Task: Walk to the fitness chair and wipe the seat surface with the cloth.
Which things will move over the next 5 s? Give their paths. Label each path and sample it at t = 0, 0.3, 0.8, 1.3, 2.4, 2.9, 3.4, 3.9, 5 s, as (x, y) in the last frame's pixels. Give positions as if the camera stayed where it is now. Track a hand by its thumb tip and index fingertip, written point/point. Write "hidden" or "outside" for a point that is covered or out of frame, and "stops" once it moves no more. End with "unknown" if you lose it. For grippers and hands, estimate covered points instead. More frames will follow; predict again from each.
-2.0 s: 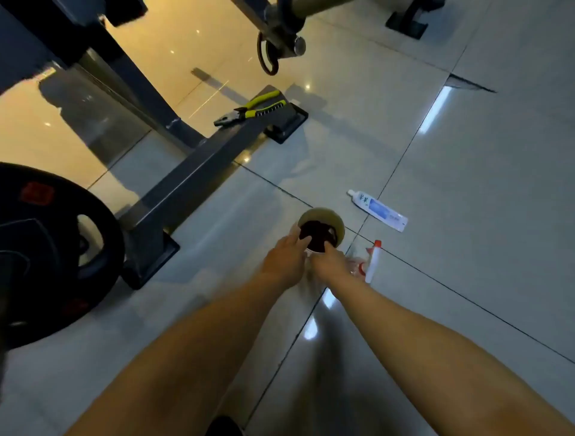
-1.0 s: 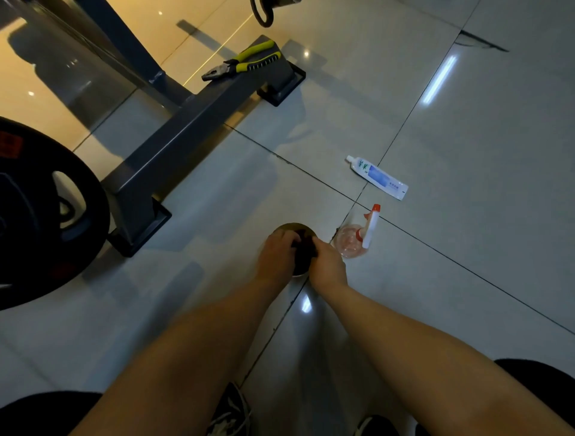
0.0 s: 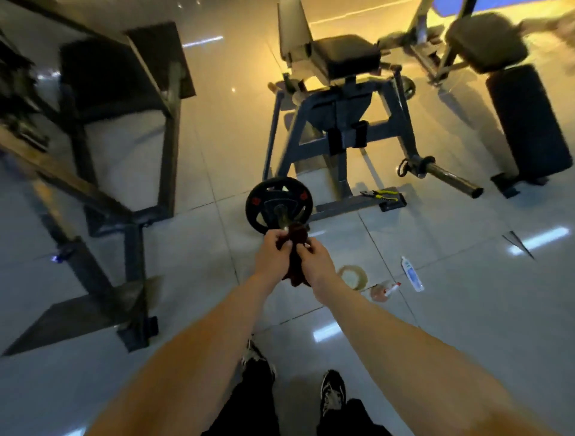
dark red cloth: (296, 252) (160, 281) outside outside outside outside outside outside outside
left hand: (288, 241)/(287, 234) (148, 258)/(150, 239) outside outside outside outside outside outside outside
right hand: (301, 247)/(295, 242) (156, 257)/(145, 248) outside outside outside outside outside outside outside

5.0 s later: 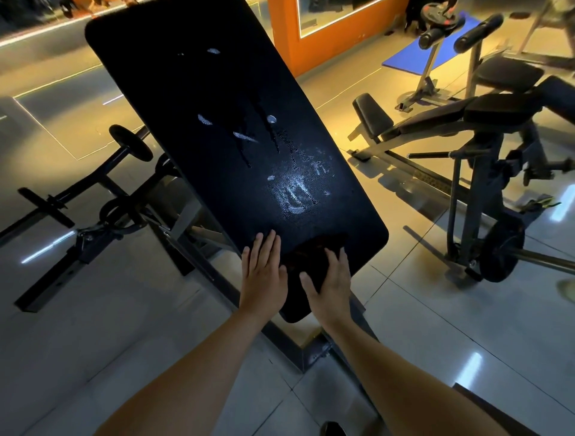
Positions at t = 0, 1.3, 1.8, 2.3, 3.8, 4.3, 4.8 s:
dark red cloth: (314, 263) (285, 213) (281, 219) (282, 223) (337, 212) (333, 212) (286, 174)
left hand: (280, 266)/(276, 236) (266, 238)/(266, 212) (266, 243)/(266, 216) (263, 245)/(261, 215) (247, 229)/(252, 197) (245, 237)/(250, 203) (240, 203)/(242, 173)
right hand: (304, 272)/(327, 249) (275, 230)/(278, 212) (286, 232)/(276, 205) (283, 236)/(272, 216) (331, 224)/(347, 204) (328, 210)/(339, 204) (286, 179)/(289, 162)

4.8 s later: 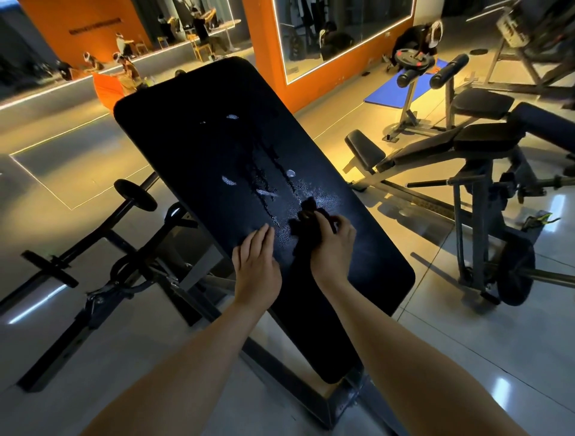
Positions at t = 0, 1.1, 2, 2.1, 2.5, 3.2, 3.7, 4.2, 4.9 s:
dark red cloth: (312, 225) (347, 242) (320, 256) (375, 245) (295, 255) (328, 213) (321, 253) (337, 258) (362, 286)
left hand: (269, 259)/(268, 228) (268, 269)/(267, 238) (277, 290)/(273, 258) (279, 290)/(274, 259) (280, 273)/(276, 245) (294, 269)/(288, 239) (323, 281)/(318, 251) (320, 284)/(320, 254) (345, 272)/(346, 269)
right hand: (313, 230)/(314, 213) (342, 261)/(352, 238) (332, 271)/(325, 245) (374, 262)/(378, 234) (296, 270)/(284, 244) (329, 230)/(326, 204) (329, 275)/(325, 247) (335, 285)/(336, 259) (397, 290)/(388, 281)

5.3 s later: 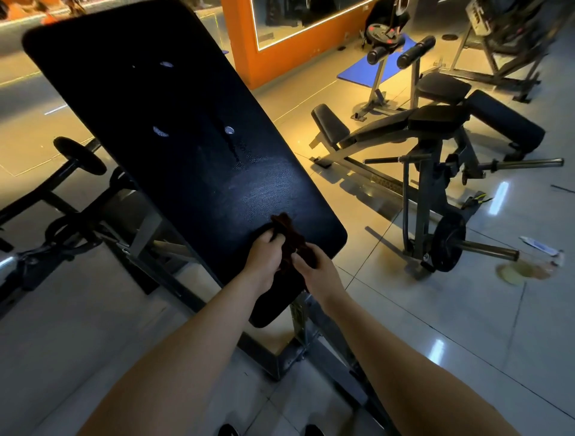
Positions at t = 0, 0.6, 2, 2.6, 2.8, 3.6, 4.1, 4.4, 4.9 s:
dark red cloth: (291, 245) (294, 265) (244, 199) (237, 196) (291, 189) (340, 223) (302, 222) (206, 190) (215, 168)
left hand: (281, 233)/(289, 227) (281, 232)/(288, 228) (222, 224)/(222, 200) (221, 224)/(215, 198) (228, 228)/(223, 199) (244, 238)/(243, 215) (236, 244)/(243, 217) (187, 217)/(180, 189) (187, 197)/(186, 169)
right hand: (295, 254)/(294, 248) (304, 257)/(300, 253) (233, 218)/(233, 196) (229, 217)/(223, 193) (292, 205)/(284, 180) (329, 227)/(333, 211) (294, 231)/(305, 210) (200, 209)/(197, 182) (207, 184)/(209, 157)

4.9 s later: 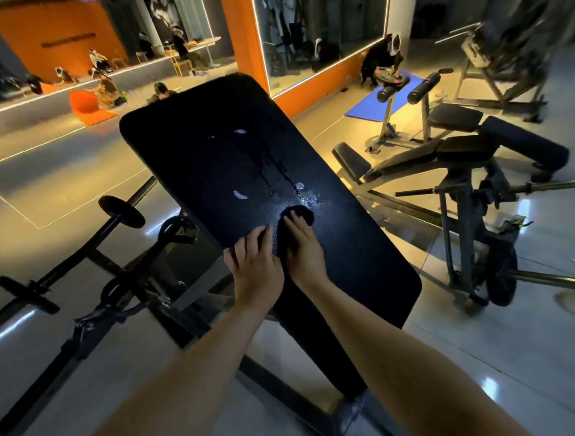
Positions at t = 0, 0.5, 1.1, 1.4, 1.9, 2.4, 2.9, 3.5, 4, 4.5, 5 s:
dark red cloth: (295, 225) (320, 195) (292, 195) (333, 186) (319, 197) (300, 200) (289, 197) (265, 190) (283, 194) (282, 187) (283, 160)
left hand: (272, 257)/(269, 229) (273, 238)/(265, 212) (276, 228)/(262, 207) (276, 227)/(263, 206) (276, 226)/(263, 205) (277, 229)/(263, 208) (273, 232)/(261, 207) (273, 233)/(260, 207) (274, 233)/(260, 208) (278, 228)/(268, 203) (245, 231)/(224, 207)
right hand: (288, 242)/(288, 215) (311, 204)/(310, 181) (277, 207)/(267, 185) (323, 182)/(322, 164) (303, 200)/(299, 179) (283, 209)/(273, 193) (273, 207)/(261, 187) (266, 192)/(251, 173) (273, 196)/(261, 178) (290, 199)/(284, 187) (285, 174)/(287, 153)

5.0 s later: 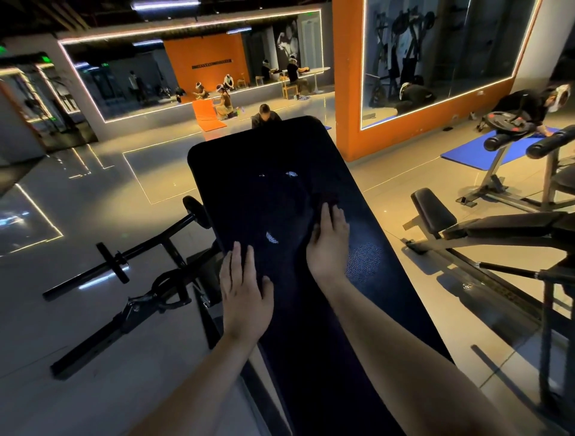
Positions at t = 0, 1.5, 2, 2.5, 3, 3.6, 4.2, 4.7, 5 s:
dark red cloth: (324, 211) (335, 199) (331, 179) (343, 211) (305, 215) (338, 237) (375, 220) (388, 237) (330, 174)
left hand: (262, 277)/(248, 247) (260, 259)/(249, 232) (265, 232)/(259, 207) (280, 258)/(279, 232) (264, 243)/(270, 220) (243, 240)/(254, 220) (274, 219)/(282, 199) (278, 223)/(285, 205) (300, 237)/(304, 216)
right hand: (322, 227)/(331, 204) (333, 216)/(334, 191) (328, 188)/(330, 166) (346, 232)/(347, 208) (308, 239)/(310, 212) (327, 251)/(340, 231) (358, 225)/(363, 222) (373, 245)/(382, 237) (322, 196)/(330, 175)

